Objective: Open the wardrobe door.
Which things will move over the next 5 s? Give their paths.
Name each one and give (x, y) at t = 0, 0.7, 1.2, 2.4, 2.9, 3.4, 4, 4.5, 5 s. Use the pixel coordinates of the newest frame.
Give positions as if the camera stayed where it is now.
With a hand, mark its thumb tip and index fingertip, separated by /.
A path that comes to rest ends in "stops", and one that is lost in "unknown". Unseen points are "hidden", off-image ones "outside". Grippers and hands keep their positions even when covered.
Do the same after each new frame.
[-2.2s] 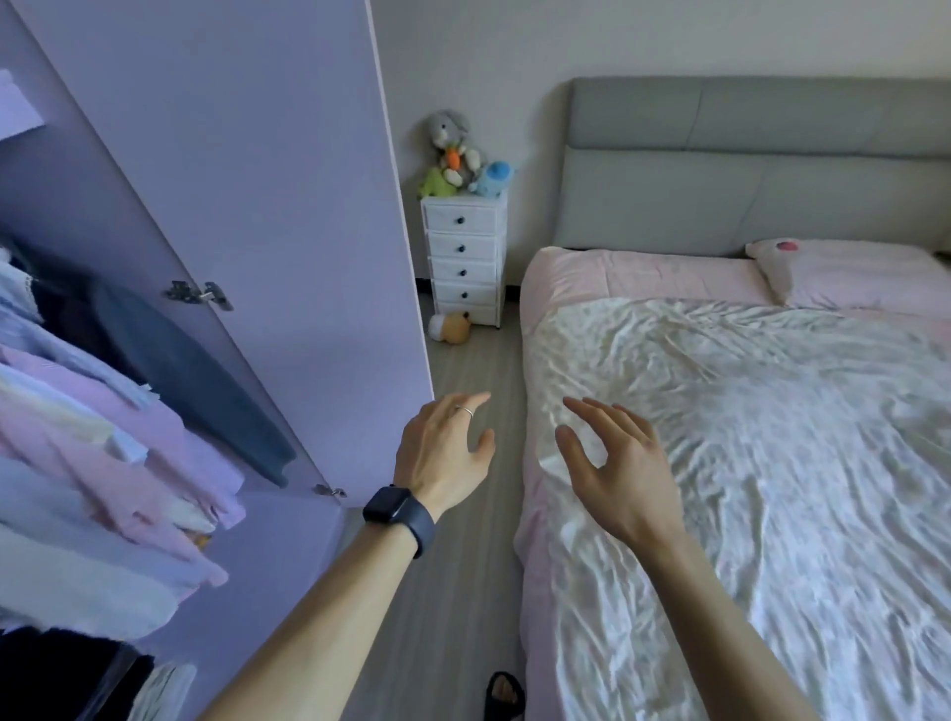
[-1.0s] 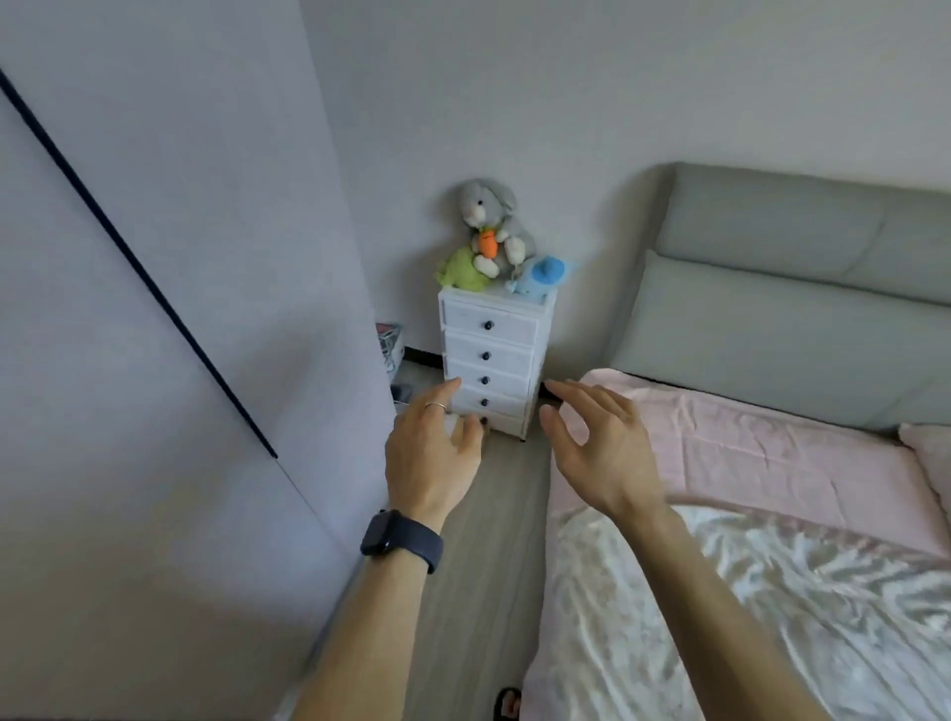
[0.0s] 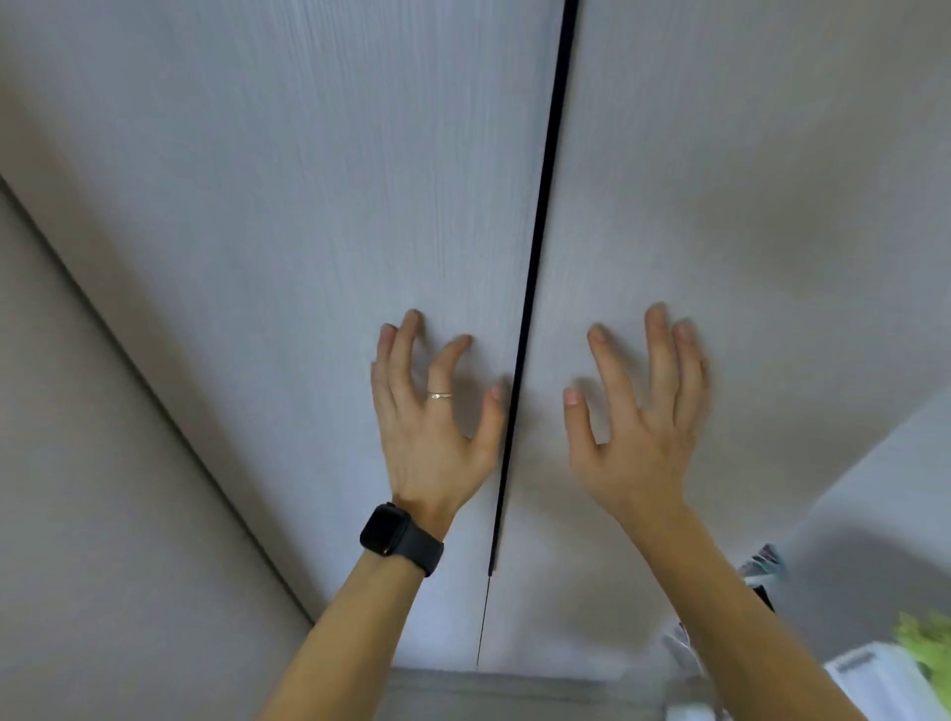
wardrobe door with long black handle: (319, 297) (336, 271) (334, 329) outside outside (38, 558) stops
plain wardrobe door without handle: (721, 282) (721, 282) (721, 282) (721, 282) (721, 282) (721, 282) (785, 218) (753, 324) outside
left hand: (492, 384)/(466, 345) (517, 355)/(511, 377) (514, 434)/(487, 447) unknown
right hand: (579, 383)/(602, 329) (579, 359)/(605, 299) (596, 397)/(605, 334) outside outside (579, 532)/(565, 461) (637, 403)/(690, 331) (606, 556)/(698, 462) outside

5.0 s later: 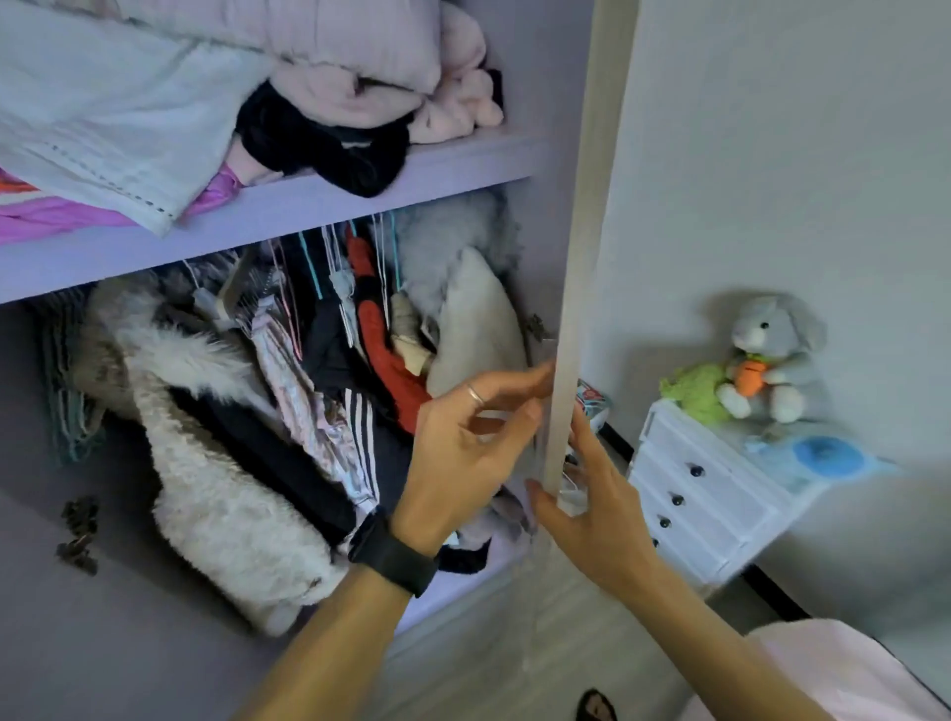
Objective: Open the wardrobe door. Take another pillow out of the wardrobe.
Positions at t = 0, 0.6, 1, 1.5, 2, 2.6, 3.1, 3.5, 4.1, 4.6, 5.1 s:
plain wardrobe door without handle: (576, 297) (720, 236) (708, 256) (708, 256) (708, 256) hidden hidden hidden hidden hidden hidden
pale pink pillow with bow patch: (297, 27) (297, 27) (297, 27) (297, 27) (297, 27) (297, 27) outside outside outside outside hidden
left hand: (533, 405)/(547, 368) (709, 421)/(735, 342) (664, 415)/(708, 359) (440, 382)/(432, 349) (154, 82)/(102, 18) outside outside outside outside outside unknown
right hand: (521, 485)/(571, 400) (773, 440)/(850, 381) (752, 466)/(827, 414) (493, 382)/(488, 355) (308, 72)/(293, 37) outside outside outside outside outside outside/(0, 133)

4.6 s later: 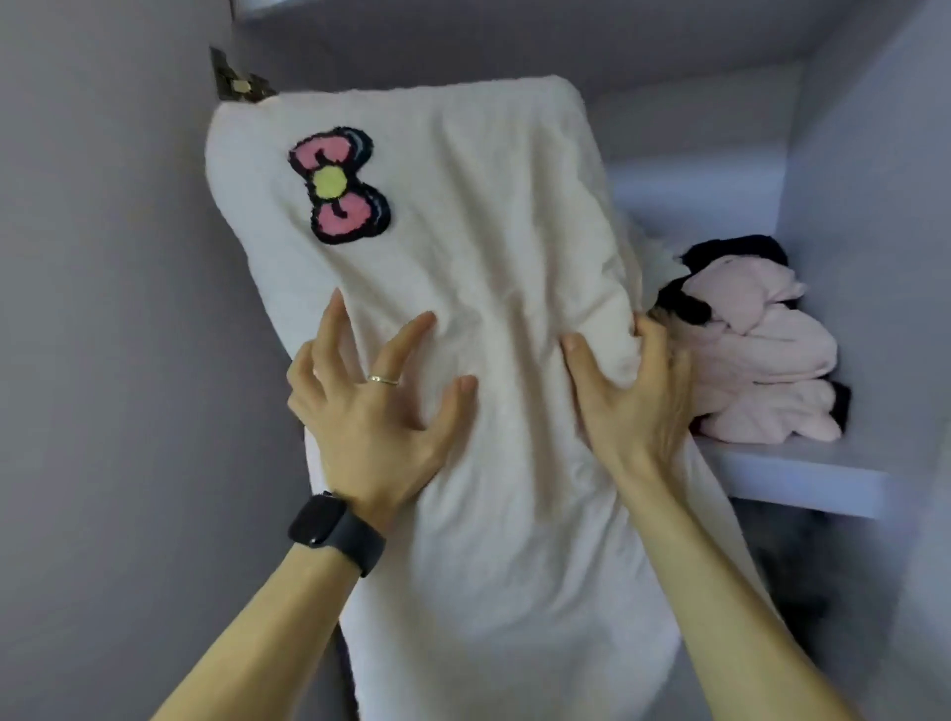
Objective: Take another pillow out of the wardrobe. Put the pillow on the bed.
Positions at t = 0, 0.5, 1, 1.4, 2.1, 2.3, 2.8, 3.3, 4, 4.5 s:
pale pink pillow with bow patch: (498, 409) (111, 540) hidden hidden hidden hidden hidden hidden hidden hidden
left hand: (471, 378)/(430, 320) (17, 638)/outside unknown
right hand: (569, 339)/(620, 325) (305, 494)/(372, 441) unknown

